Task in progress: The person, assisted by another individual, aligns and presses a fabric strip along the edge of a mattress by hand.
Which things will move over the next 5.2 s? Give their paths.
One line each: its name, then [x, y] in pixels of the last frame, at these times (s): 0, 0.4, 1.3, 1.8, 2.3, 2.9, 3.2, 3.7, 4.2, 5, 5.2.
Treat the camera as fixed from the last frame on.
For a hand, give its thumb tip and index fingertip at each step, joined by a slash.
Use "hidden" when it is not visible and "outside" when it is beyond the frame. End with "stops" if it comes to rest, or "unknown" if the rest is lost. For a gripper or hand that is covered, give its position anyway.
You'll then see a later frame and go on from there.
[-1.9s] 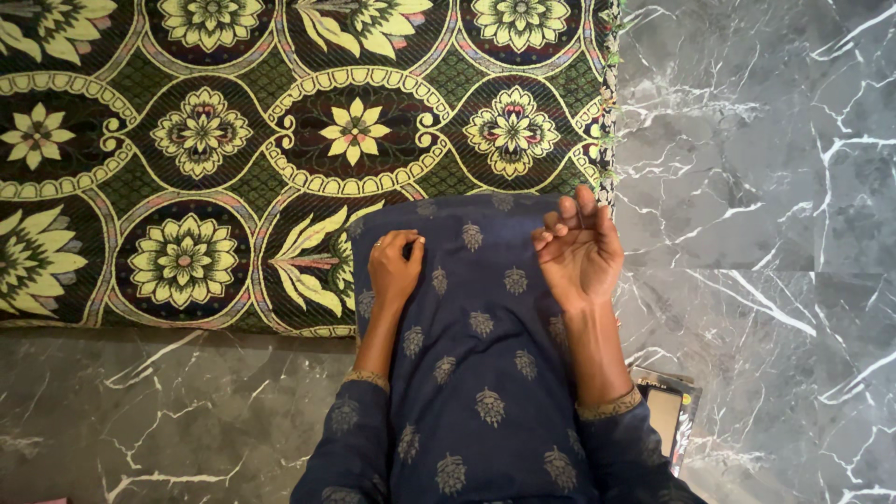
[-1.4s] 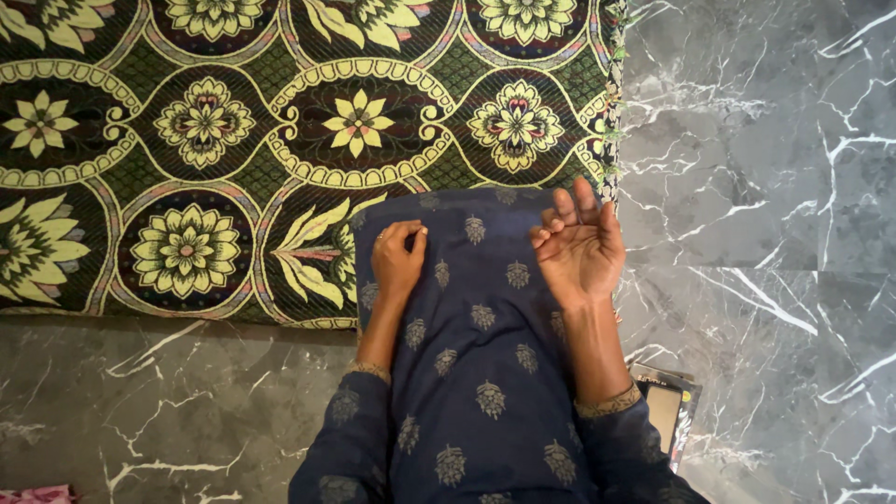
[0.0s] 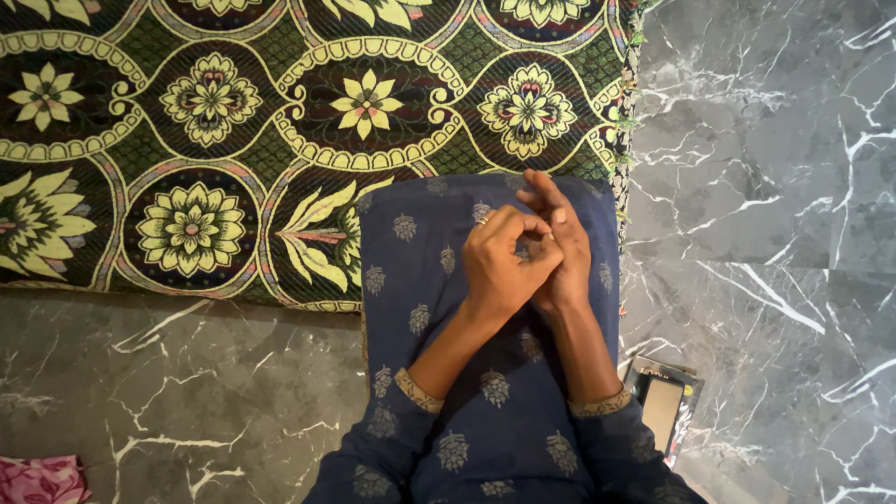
left hand: [551, 237]/[541, 230] [539, 229]/[534, 222] [524, 233]/[515, 229] [528, 230]/[528, 217] [523, 233]/[518, 228] [517, 231]/[515, 230] [518, 233]/[515, 226] [515, 231]/[506, 233] [506, 239]/[497, 236] [423, 217]/[431, 212] [410, 212]/[406, 213]
right hand: [560, 211]/[539, 175] [552, 212]/[539, 178] [538, 213]/[542, 186] [532, 220]/[566, 176] [531, 226]/[561, 175] [527, 223]/[570, 171] [526, 223]/[568, 172] [525, 228]/[551, 173] [526, 217]/[590, 160] [521, 242]/[561, 186] [553, 207]/[592, 150]

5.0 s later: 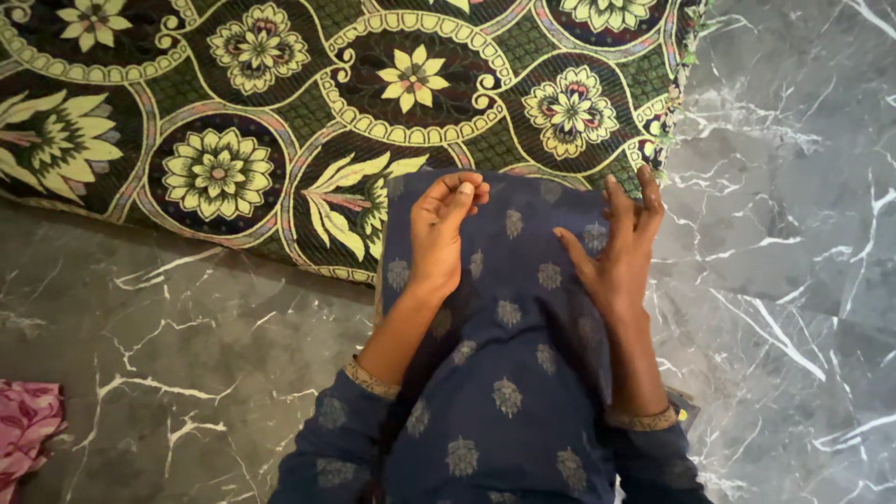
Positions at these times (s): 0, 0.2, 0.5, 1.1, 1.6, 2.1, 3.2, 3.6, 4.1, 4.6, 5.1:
green and black floral mattress cover: [364, 92] [364, 92] [364, 92] [364, 92] [400, 133] [408, 138] [426, 132] stops
left hand: [469, 188]/[476, 185] [453, 183]/[448, 183] [400, 137]/[400, 141] [529, 211]/[528, 184] [527, 286]/[525, 233] [526, 318]/[535, 277] [429, 232]/[423, 230] [432, 230]/[424, 204] [446, 252]/[427, 218] [393, 285]/[391, 251] [296, 308]/[293, 277]
right hand: [558, 230]/[612, 176] [594, 201]/[645, 147] [663, 152]/[693, 116] [615, 159]/[652, 142] [651, 174]/[659, 180] [641, 223]/[657, 227] [449, 237]/[458, 213] [453, 240]/[458, 203] [457, 243]/[458, 206] [463, 249]/[466, 212] [461, 267]/[466, 231]

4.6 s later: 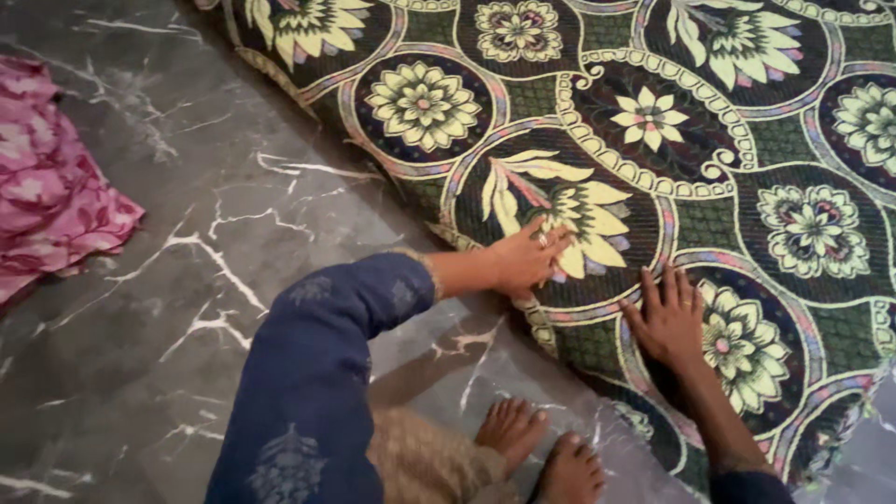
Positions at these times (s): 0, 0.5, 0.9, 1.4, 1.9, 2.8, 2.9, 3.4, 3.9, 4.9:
left hand: [529, 298]/[546, 262] [419, 263]/[436, 230] [496, 226]/[513, 181] [565, 210]/[598, 167] [564, 210]/[592, 167] [542, 204]/[561, 166] [541, 207]/[566, 176] [624, 388]/[673, 384] [571, 483]/[603, 472] [635, 464]/[680, 479]
right hand: [625, 304]/[648, 268] [612, 323]/[636, 288] [627, 326]/[633, 286] [619, 162]/[632, 132] [604, 153]/[634, 126] [536, 318]/[577, 301] [530, 396]/[576, 392] outside outside outside

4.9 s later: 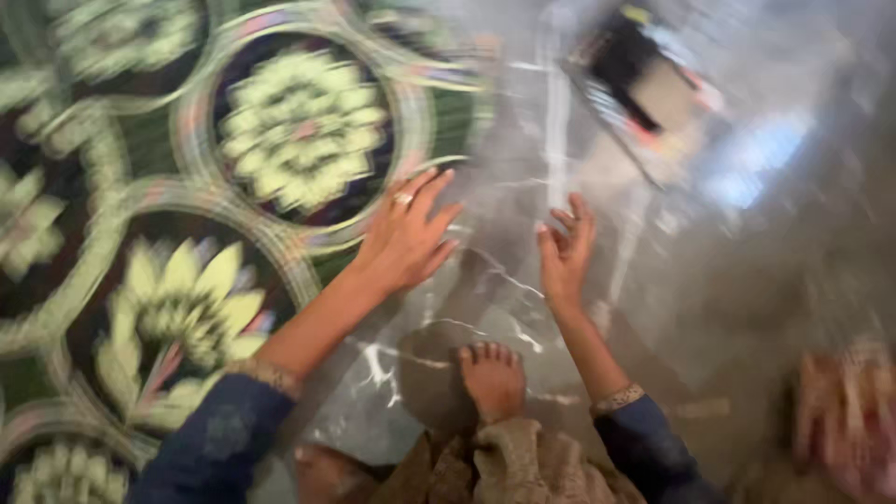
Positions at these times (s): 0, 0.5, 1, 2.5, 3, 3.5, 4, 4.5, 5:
green and black floral mattress cover: [182, 203] [182, 203] [182, 203] [182, 203] [182, 203] outside outside outside outside
left hand: [450, 246]/[455, 203] [252, 392]/[183, 364] [256, 478]/[181, 450] outside outside outside outside outside outside
right hand: [539, 231]/[565, 200] [228, 341]/[190, 327] [230, 415]/[177, 392] outside outside outside outside outside outside

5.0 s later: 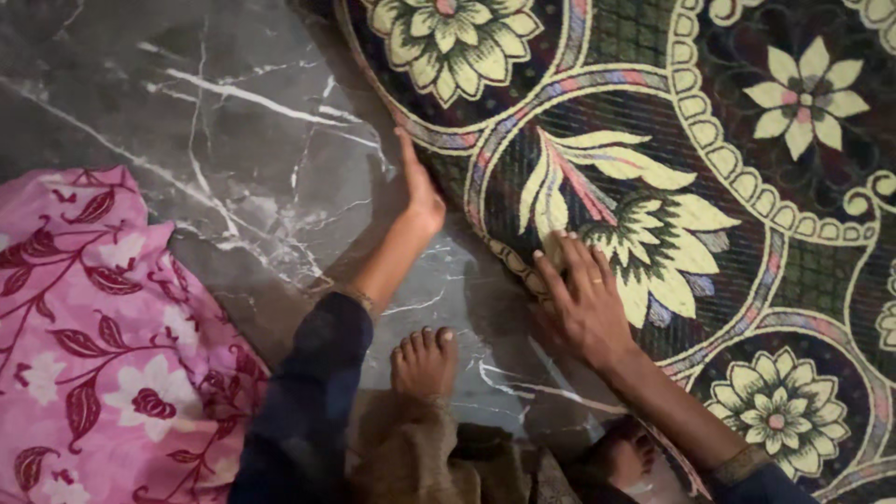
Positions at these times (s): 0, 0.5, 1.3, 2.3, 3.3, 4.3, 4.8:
green and black floral mattress cover: [707, 189] [725, 189] [725, 200] [691, 155] [665, 136] [704, 160] [698, 143]
left hand: [398, 131]/[427, 126] [391, 130]/[421, 134] [389, 134]/[414, 133] [373, 110]/[411, 93] [433, 171]/[440, 144] [440, 143]/[454, 49] [448, 136]/[462, 23]
right hand: [536, 305]/[545, 250] [533, 265]/[579, 233] [560, 257]/[560, 253] [569, 277]/[587, 262] [575, 276]/[585, 266] [546, 257]/[565, 253] [545, 252]/[562, 246]

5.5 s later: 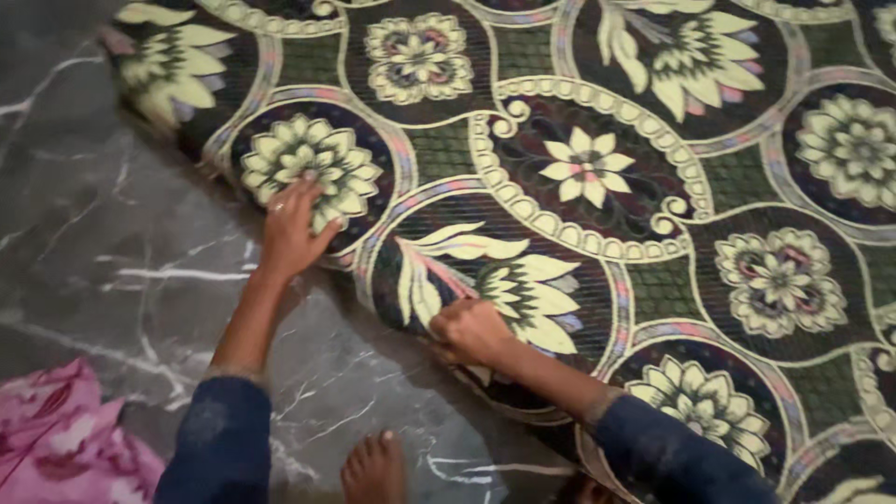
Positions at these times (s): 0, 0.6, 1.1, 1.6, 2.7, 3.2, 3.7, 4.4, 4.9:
green and black floral mattress cover: [588, 196] [591, 199] [548, 189] [406, 145] [376, 98] [342, 30] outside [348, 29] [356, 9]
left hand: [337, 222]/[319, 188] [341, 221]/[316, 190] [287, 189]/[272, 178] [199, 147]/[200, 153] [177, 125]/[197, 129] [223, 161]/[206, 158] [226, 173]/[215, 172] [214, 159]/[208, 164] [175, 103]/[207, 102]
right hand: [433, 348]/[447, 332] [422, 351]/[447, 335] [443, 349]/[449, 331] [345, 254]/[328, 199] [298, 198]/[293, 152] [300, 192]/[294, 151] [320, 223]/[319, 181] [289, 190]/[302, 145] [242, 184]/[273, 136]

